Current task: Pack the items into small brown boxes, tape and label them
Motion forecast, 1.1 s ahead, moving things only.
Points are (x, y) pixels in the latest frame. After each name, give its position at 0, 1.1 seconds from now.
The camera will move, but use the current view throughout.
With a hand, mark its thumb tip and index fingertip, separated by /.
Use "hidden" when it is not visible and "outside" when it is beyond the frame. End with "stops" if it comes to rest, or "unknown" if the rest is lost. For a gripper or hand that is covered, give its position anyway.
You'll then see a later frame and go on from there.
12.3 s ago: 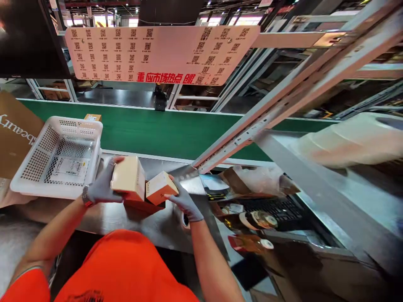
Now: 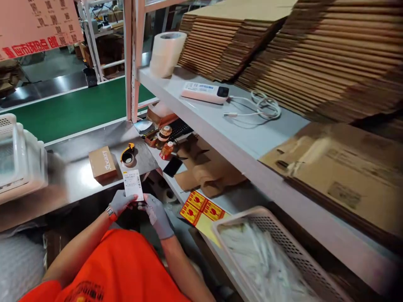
white shipping label: (132, 185) (144, 184)
left hand: (142, 196)/(139, 197) (152, 197)/(148, 195)
right hand: (142, 194)/(139, 198) (156, 200)/(151, 201)

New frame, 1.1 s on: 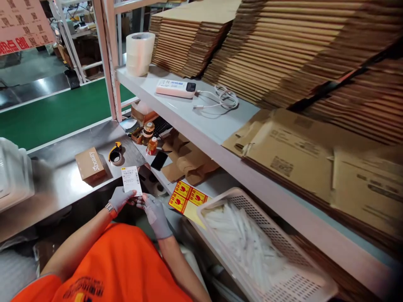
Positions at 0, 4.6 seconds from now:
white shipping label: (131, 180) (98, 166)
left hand: (139, 191)/(136, 190) (101, 166)/(98, 158)
right hand: (143, 193)/(138, 195) (101, 165)/(102, 169)

